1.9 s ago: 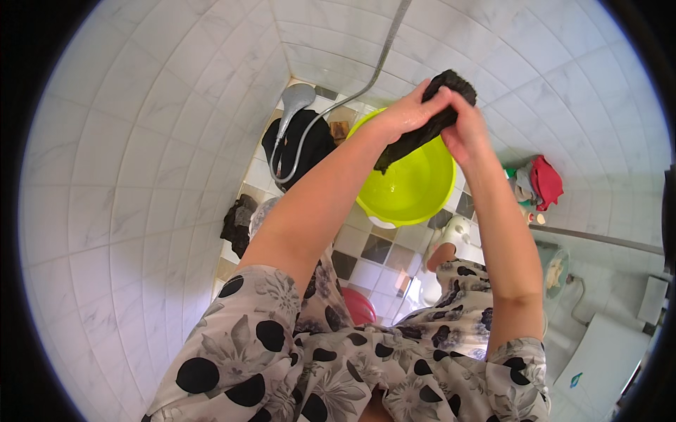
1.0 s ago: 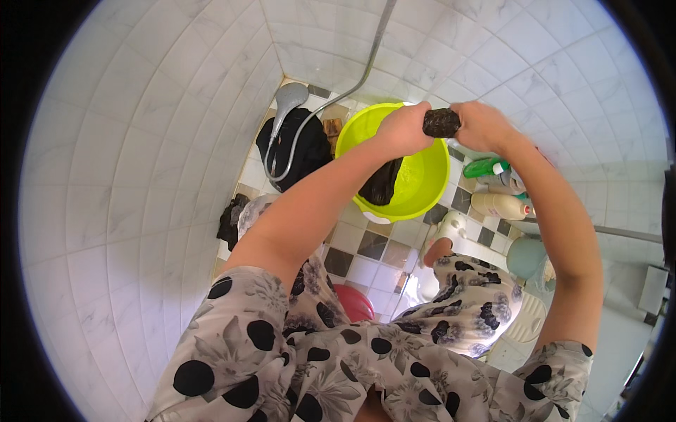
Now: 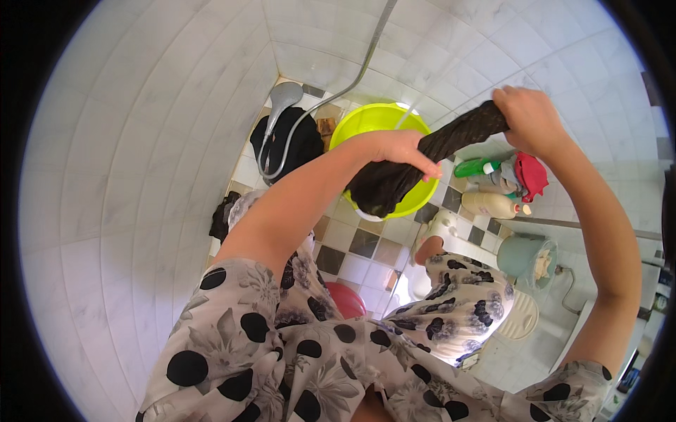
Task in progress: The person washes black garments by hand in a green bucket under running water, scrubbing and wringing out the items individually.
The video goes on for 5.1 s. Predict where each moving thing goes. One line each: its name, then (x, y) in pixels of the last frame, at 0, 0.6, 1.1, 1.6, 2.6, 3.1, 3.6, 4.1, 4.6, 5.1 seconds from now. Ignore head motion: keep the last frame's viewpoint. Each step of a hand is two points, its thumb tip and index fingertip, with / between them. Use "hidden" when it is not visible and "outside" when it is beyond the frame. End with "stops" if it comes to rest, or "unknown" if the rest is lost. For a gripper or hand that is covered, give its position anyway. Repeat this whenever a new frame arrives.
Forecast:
dark brown patterned garment: (428, 151) (400, 133) (385, 96) (393, 102) (395, 112) (393, 118) (383, 110) (401, 174) (408, 189) (428, 135)
left hand: (439, 172)/(438, 169) (420, 144)/(415, 137) (414, 93)/(411, 98) (432, 106)/(431, 89) (434, 130)/(435, 114) (437, 129)/(433, 104) (401, 97)/(400, 99) (418, 205)/(427, 165) (424, 206)/(436, 171) (442, 136)/(436, 133)
right hand: (509, 116)/(507, 110) (396, 105)/(394, 116) (430, 162)/(428, 160) (455, 114)/(429, 107) (452, 111)/(437, 100) (437, 109)/(417, 112) (456, 120)/(439, 101) (418, 135)/(391, 142) unknown

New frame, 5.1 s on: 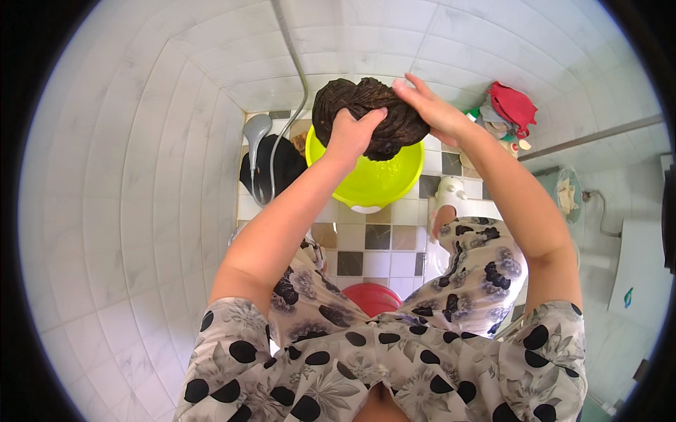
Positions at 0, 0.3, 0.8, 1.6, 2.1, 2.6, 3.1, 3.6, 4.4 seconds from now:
dark brown patterned garment: (370, 116) (439, 116) (529, 151) (533, 147) (541, 146) (527, 119) (516, 128) (529, 118) (565, 114)
cream detergent jug with pump: (505, 150) (505, 150) (499, 153) (500, 148) (503, 151) (507, 154) (507, 154) (488, 162) (481, 180)
left hand: (382, 110)/(379, 109) (425, 115)/(418, 115) (501, 149)/(502, 139) (508, 149)/(503, 141) (526, 149)/(514, 139) (517, 100)/(509, 104) (476, 162)/(475, 160) (498, 175)/(487, 151) (476, 170)/(463, 168)
right hand: (396, 88)/(397, 86) (428, 139)/(430, 77) (513, 148)/(526, 140) (507, 140)/(521, 132) (534, 147)/(551, 125) (521, 129)/(535, 116) (523, 131)/(530, 125) (543, 110)/(543, 103) (602, 120)/(605, 112)

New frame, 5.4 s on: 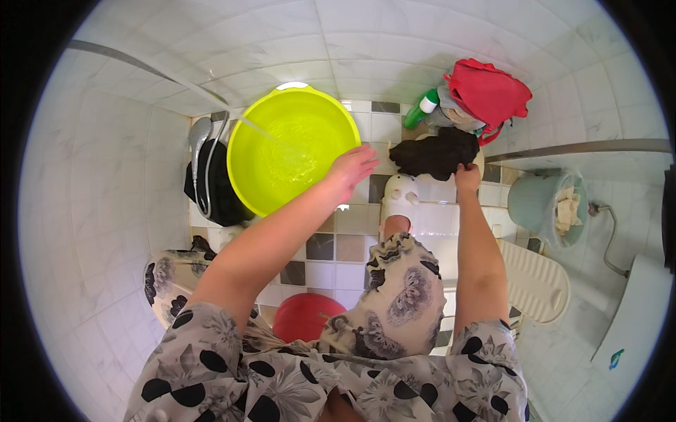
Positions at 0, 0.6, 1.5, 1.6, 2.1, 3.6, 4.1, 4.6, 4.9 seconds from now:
dark brown patterned garment: (435, 154) (418, 157) stops
black and grey garment: hidden (181, 283) (165, 242) (123, 228) (251, 147) (145, 140) (55, 276) (167, 149) (205, 205)
left hand: (370, 152)/(370, 149) (160, 191)/(166, 183) (168, 236)/(170, 229) (137, 218)/(137, 198) (232, 128)/(226, 123) (161, 81)/(171, 67) (220, 147)/(224, 118) (212, 132)/(223, 124) (217, 145)/(227, 136)
right hand: (458, 165)/(466, 165) (342, 120)/(344, 116) (236, 156)/(242, 155) (210, 147)/(219, 138) (304, 129)/(316, 106) outside unknown

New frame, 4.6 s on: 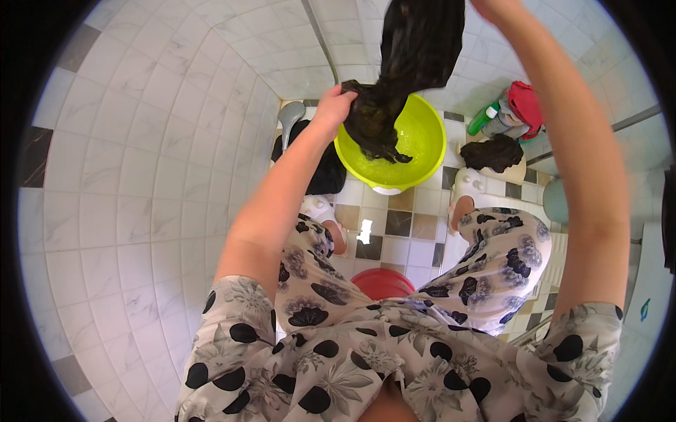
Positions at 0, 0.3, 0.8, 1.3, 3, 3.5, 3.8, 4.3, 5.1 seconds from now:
black and grey garment: (401, 74) (377, 136) (381, 103) (382, 61) (404, 45) (392, 142) (392, 136) (396, 63) (389, 92)
left hand: (355, 92)/(362, 90) (371, 101)/(376, 97) (358, 98)/(350, 95) outside outside (372, 164)/(375, 159) (373, 142)/(373, 140) outside (376, 90)/(388, 85)
right hand: outside (392, 112)/(379, 70) (393, 27)/(382, 20) outside outside (400, 164)/(399, 149) (400, 155)/(398, 150) (408, 18)/(401, 10) (428, 69)/(420, 63)

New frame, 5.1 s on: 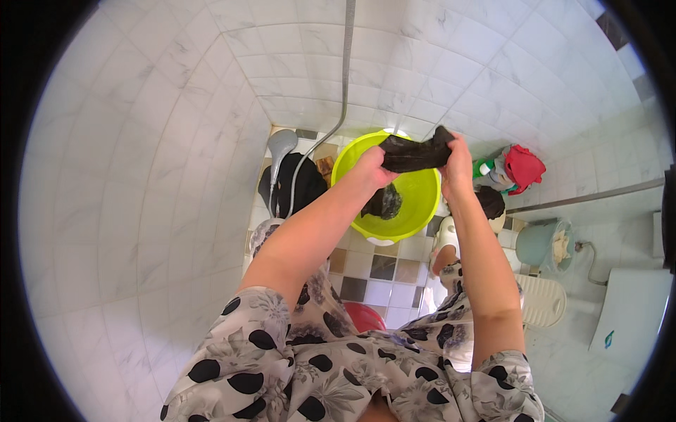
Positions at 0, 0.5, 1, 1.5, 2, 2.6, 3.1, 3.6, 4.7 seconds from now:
black and grey garment: (407, 158) (358, 193) (402, 155) (400, 169) (400, 152) (381, 165) (384, 156) (359, 143) (400, 169)
left hand: (387, 147)/(399, 143) (378, 128)/(387, 139) (399, 132)/(409, 133) (399, 140)/(408, 144) (379, 122)/(408, 136) (411, 158)/(400, 155) (371, 118)/(396, 135) (374, 133)/(384, 136) (391, 132)/(403, 139)
right hand: (446, 140)/(437, 130) (363, 139)/(370, 144) (407, 116)/(410, 129) (397, 126)/(398, 134) (406, 119)/(409, 128) (398, 129)/(396, 144) (375, 153)/(376, 147) (365, 138)/(372, 139) (401, 128)/(404, 133)

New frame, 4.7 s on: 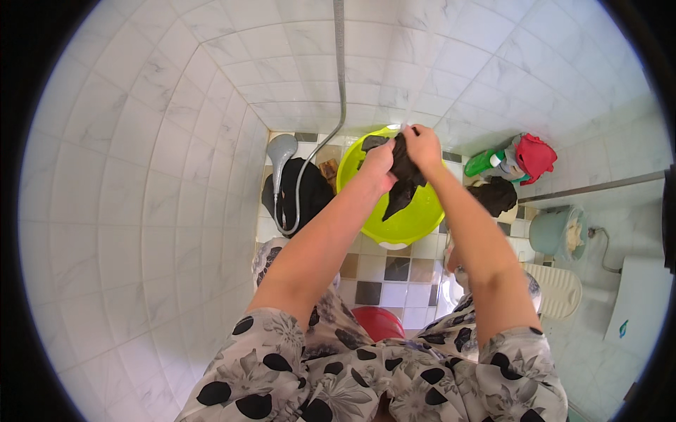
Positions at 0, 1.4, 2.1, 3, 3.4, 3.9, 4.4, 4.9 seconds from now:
black and grey garment: (402, 171) (385, 177) (397, 176) (407, 115) (377, 189) (385, 179) (414, 123) (373, 194)
left hand: (390, 133)/(403, 138) (385, 133)/(406, 153) (402, 162)/(413, 152) (343, 121)/(350, 123) (348, 150)/(353, 151) (358, 133)/(365, 136) (335, 134)/(343, 135) (343, 149)/(352, 151)
right hand: (400, 127)/(404, 132) (369, 184)/(376, 167) (437, 140)/(420, 142) (438, 60)/(443, 48) (393, 210)/(394, 203) (407, 163)/(404, 155) (469, 52)/(480, 39) (392, 215)/(393, 203)

